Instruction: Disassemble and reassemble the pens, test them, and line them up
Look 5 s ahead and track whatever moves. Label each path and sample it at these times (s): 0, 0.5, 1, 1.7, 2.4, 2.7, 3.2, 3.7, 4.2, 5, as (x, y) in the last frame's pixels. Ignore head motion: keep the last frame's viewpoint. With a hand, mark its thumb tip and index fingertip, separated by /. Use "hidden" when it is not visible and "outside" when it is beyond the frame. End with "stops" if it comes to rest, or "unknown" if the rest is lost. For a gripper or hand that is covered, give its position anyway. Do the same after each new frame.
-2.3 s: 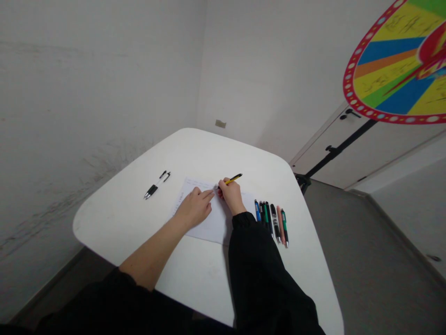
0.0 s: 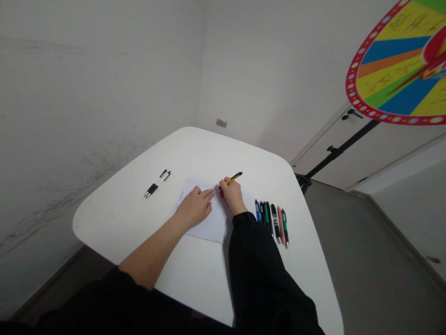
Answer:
yellow and black pen: (231, 181) (234, 180) (231, 181) (233, 181) (235, 180) (235, 180) (233, 181) (233, 180) (236, 181) (242, 196)
right hand: (221, 183)/(221, 188) (224, 182)/(223, 186) (222, 183)/(222, 188) (224, 183)/(223, 188) (225, 182)/(224, 187) (225, 183)/(224, 187) (224, 183)/(223, 187) (224, 183)/(223, 188) (227, 181)/(225, 188) (233, 195)/(252, 180)

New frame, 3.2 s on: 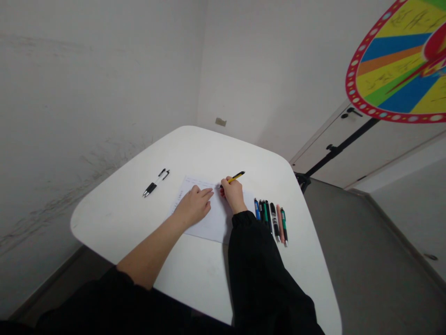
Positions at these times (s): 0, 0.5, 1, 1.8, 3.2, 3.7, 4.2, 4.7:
yellow and black pen: (232, 180) (232, 179) (236, 180) (243, 198) (299, 221) (292, 224) (291, 225) (292, 231)
left hand: (208, 202)/(215, 194) (209, 202)/(215, 194) (208, 202)/(215, 194) (206, 200)/(213, 195) (205, 199)/(211, 194) (206, 199)/(211, 195) (205, 199)/(212, 195) (198, 191)/(202, 191)
right hand: (223, 182)/(222, 186) (223, 182)/(223, 187) (226, 180)/(224, 186) (232, 194)/(251, 179) (289, 213)/(291, 207) (286, 220)/(285, 220) (287, 218)/(284, 221) (296, 222)/(287, 225)

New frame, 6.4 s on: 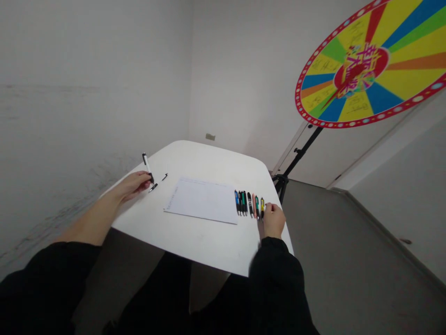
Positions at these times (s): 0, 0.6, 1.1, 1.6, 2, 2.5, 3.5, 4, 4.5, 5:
white pen with black grip: (148, 168) (176, 202) (178, 208) (180, 206) (179, 206) (179, 206) (180, 206) (178, 205) stops
small silver pen tip cone: (153, 184) (195, 202) (197, 211) (197, 212) (197, 211) (197, 211) stops
left hand: (154, 179)/(151, 178) (187, 203)/(184, 201) (191, 212)/(189, 209) (191, 210)/(186, 208) (191, 209)/(185, 207) (191, 209)/(186, 207) (191, 209)/(187, 207) (191, 208)/(186, 207) (190, 207)/(188, 204) (189, 203)/(189, 198)
right hand: (270, 204)/(264, 208) (221, 206)/(216, 207) (197, 209)/(195, 218) (196, 211)/(195, 214) (199, 208)/(196, 216) (199, 208)/(196, 216) (196, 211)/(197, 208) stops

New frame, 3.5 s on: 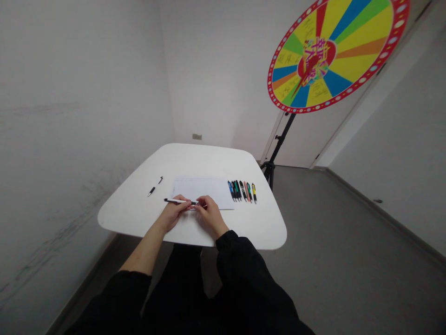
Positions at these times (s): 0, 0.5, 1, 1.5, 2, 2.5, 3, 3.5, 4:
white pen with black grip: (180, 202) (179, 201) (178, 200) (179, 199) (160, 197) (154, 198) stops
small silver pen tip cone: (197, 203) (197, 203) (196, 203) (197, 201) (200, 202) (183, 196) hidden hidden hidden
left hand: (192, 203)/(187, 202) (191, 202)/(186, 202) (190, 201)/(187, 199) (188, 198)/(188, 195) (171, 190)/(169, 188) (162, 190)/(158, 188) stops
right hand: (196, 205)/(196, 202) (197, 205)/(197, 205) (197, 204)/(197, 203) (197, 203)/(197, 203) (201, 201)/(198, 201) (185, 196)/(183, 196) stops

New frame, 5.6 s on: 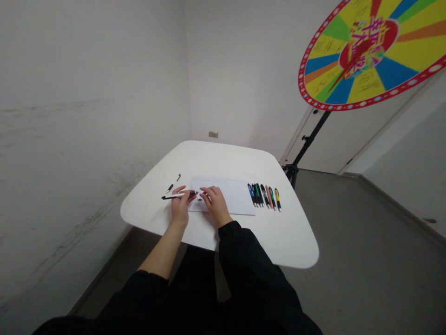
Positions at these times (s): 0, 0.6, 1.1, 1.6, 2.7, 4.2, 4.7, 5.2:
left hand: (188, 190)/(183, 187) (189, 190)/(184, 187) (190, 190)/(177, 182) stops
right hand: (201, 194)/(198, 190) (203, 193)/(201, 194) (206, 192)/(203, 194) (211, 190)/(208, 192) (207, 201)/(207, 202) (209, 198)/(210, 193) (212, 198)/(208, 195) (209, 199)/(206, 197)

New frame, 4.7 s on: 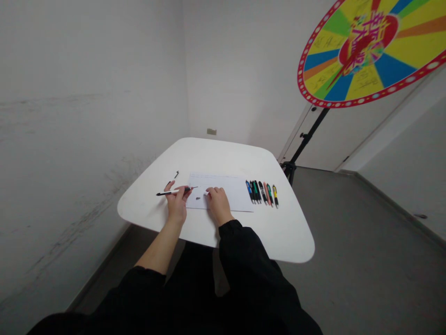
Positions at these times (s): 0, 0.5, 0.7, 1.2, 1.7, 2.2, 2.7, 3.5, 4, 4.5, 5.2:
thin ink refill: (194, 187) (195, 188) (195, 188) (200, 191) (201, 192) (201, 191) (202, 191) (209, 192) stops
left hand: (184, 186)/(173, 182) (184, 186)/(173, 182) (185, 187)/(175, 182) (190, 187)/(180, 182) (192, 188)/(183, 183) (188, 187)/(180, 184) (179, 185)/(172, 186) stops
right hand: (210, 194)/(206, 192) (207, 195)/(204, 194) (208, 194)/(204, 193) (205, 196)/(202, 188) (204, 194)/(203, 196) (208, 193)/(205, 197) (211, 194)/(207, 197) (214, 196)/(212, 198) (212, 196)/(211, 194) (215, 193)/(212, 193) (217, 193)/(216, 194)

